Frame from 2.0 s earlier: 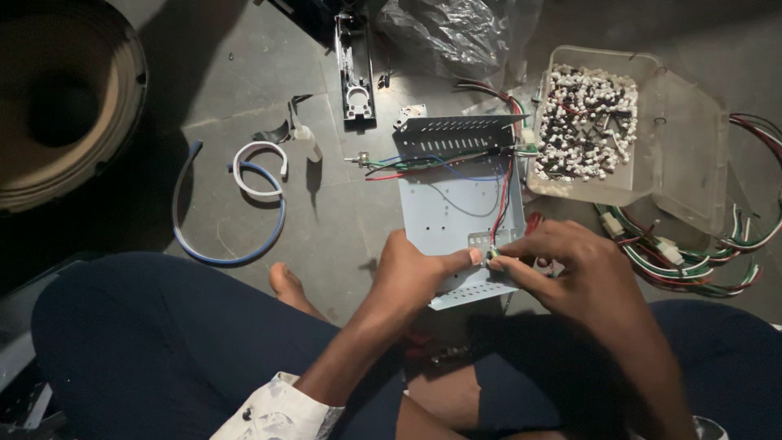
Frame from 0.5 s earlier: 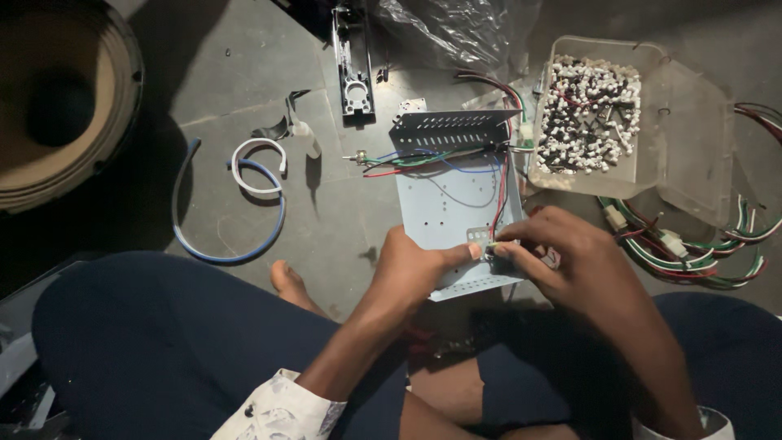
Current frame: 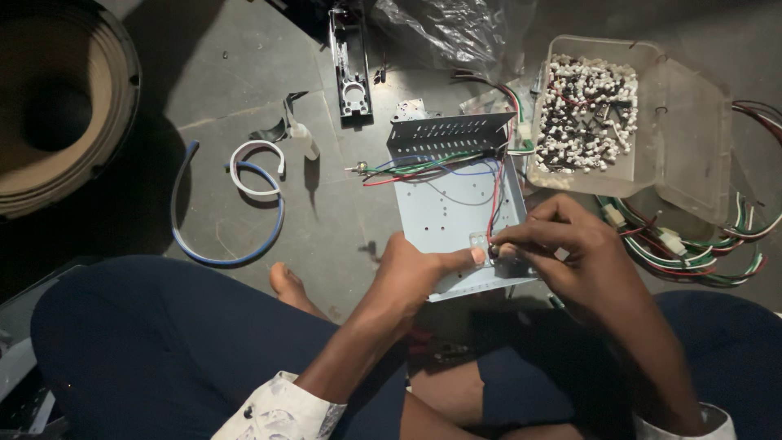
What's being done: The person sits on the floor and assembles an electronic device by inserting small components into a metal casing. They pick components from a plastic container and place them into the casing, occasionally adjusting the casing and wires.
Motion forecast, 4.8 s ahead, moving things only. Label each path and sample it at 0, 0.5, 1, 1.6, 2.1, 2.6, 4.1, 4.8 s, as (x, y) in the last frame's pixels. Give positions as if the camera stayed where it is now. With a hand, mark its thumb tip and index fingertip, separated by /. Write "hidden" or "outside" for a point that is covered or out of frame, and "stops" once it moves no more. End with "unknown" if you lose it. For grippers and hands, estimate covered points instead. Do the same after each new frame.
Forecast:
grey metal casing with wires: (458, 204) (459, 204) (458, 202) (442, 207) (442, 213) (442, 206) (444, 194) (449, 194)
small circuit board with green capacitor: (486, 248) (488, 249) (497, 248) (484, 246) (482, 251) (483, 240) (480, 229) (478, 228)
left hand: (481, 257)/(473, 242) (480, 259)/(472, 241) (483, 257)/(474, 234) (470, 255)/(458, 242) (471, 255)/(452, 248) (470, 244)/(451, 236) (467, 233)/(452, 222) (468, 233)/(445, 238)
right hand: (512, 258)/(498, 237) (513, 256)/(501, 235) (539, 235)/(526, 223) (649, 170)/(651, 152) (626, 140)/(621, 116) (619, 123)/(622, 109) (559, 189)/(564, 174) (490, 240)/(499, 230)

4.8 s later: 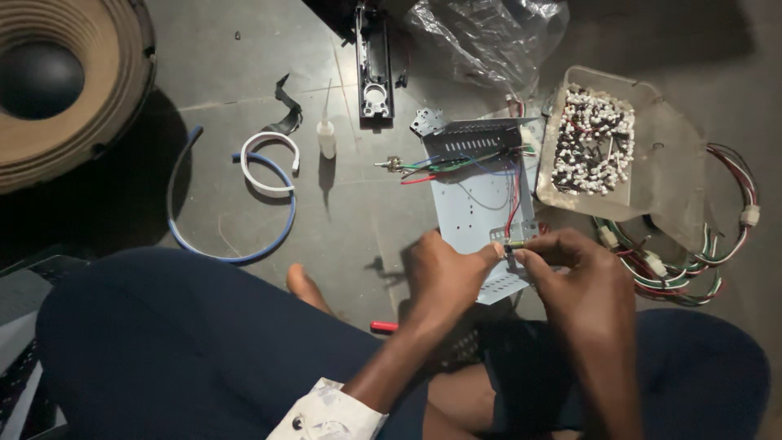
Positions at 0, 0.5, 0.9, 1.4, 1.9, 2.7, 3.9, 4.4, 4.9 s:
left hand: (498, 245)/(471, 248) (497, 246)/(471, 251) (499, 249)/(477, 249) (499, 250)/(480, 243) (496, 248)/(479, 243) (495, 247)/(476, 241) (499, 253)/(482, 253) (500, 255)/(481, 260) (499, 255)/(483, 252)
right hand: (524, 254)/(531, 244) (519, 256)/(539, 233) (519, 257)/(547, 234) (546, 251)/(563, 229) (549, 260)/(564, 229) (545, 261)/(561, 236) (511, 262)/(542, 236) (509, 265)/(538, 248) (510, 271)/(523, 266)

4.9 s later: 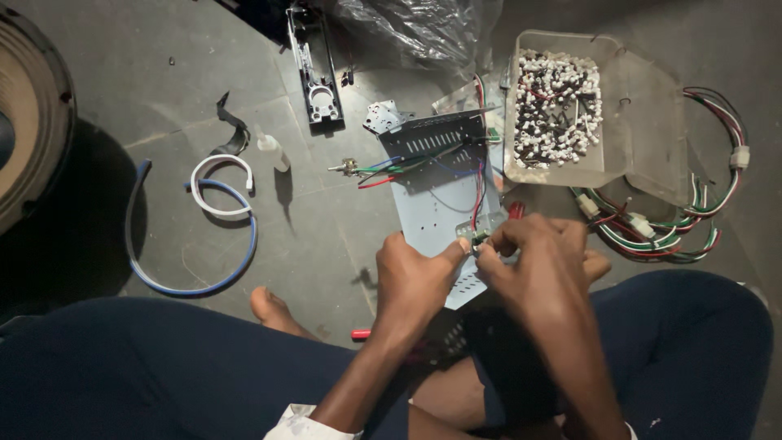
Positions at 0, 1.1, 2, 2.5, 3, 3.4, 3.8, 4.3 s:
right hand: (480, 257)/(494, 250) (484, 252)/(497, 248) (485, 256)/(501, 247) (591, 138)/(597, 122) (574, 164)/(570, 143) (571, 153)/(568, 135) (579, 153)/(570, 133) (562, 140)/(569, 125)

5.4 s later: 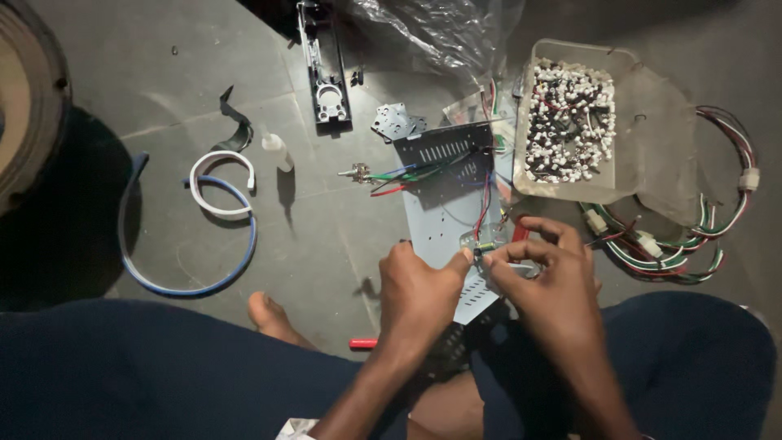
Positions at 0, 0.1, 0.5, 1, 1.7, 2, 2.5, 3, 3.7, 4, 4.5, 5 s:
right hand: (487, 265)/(498, 257) (487, 265)/(498, 258) (485, 265)/(497, 262) (486, 263)/(495, 260) (505, 253)/(506, 255) (522, 273)/(499, 261) (529, 281)/(497, 258) (506, 274)/(497, 260) (483, 263)/(494, 267) (486, 262)/(497, 265) (484, 265)/(493, 267) (487, 272)/(500, 261)

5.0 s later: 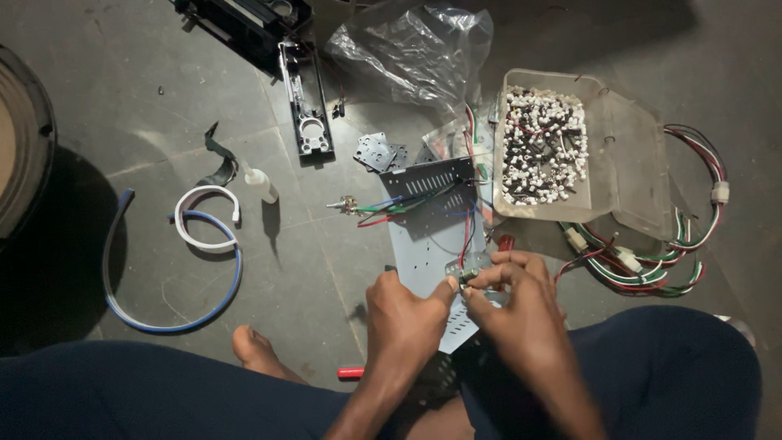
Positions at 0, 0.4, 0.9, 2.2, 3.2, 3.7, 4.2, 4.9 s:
grey metal casing with wires: (436, 248) (436, 247) (433, 244) (402, 211) stops
small circuit board with green capacitor: (466, 273) (467, 272) (465, 274) (446, 252) stops
left hand: (451, 279)/(435, 292) (452, 278)/(438, 286) (451, 280)/(434, 284) (435, 261)/(423, 242) (436, 264)/(422, 241) (437, 265)/(423, 239) (437, 264)/(424, 244) (436, 265)/(424, 245)
right hand: (469, 297)/(482, 285) (470, 290)/(483, 291) (508, 274)/(510, 265) (469, 267)/(457, 256) (472, 266)/(454, 247) stops

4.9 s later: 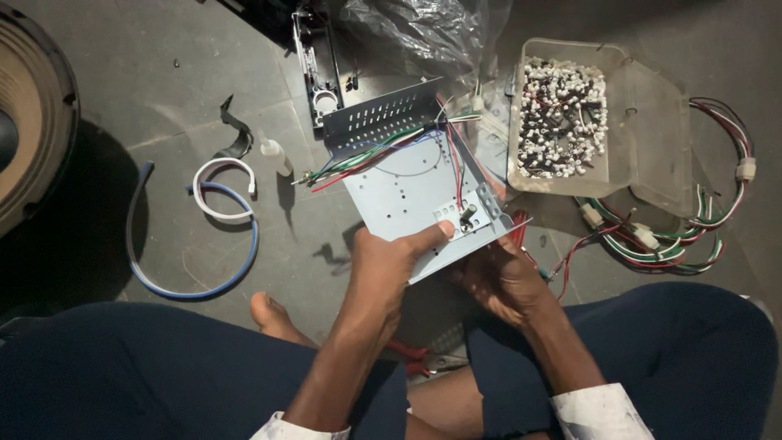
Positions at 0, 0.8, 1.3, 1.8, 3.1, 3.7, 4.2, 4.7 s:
right hand: (487, 234)/(463, 217) (487, 235)/(468, 224) (475, 239)/(461, 218) (465, 257)/(454, 238) (558, 158)/(548, 143) (542, 157)/(545, 146) (541, 165)/(549, 155) (540, 163)/(549, 154)

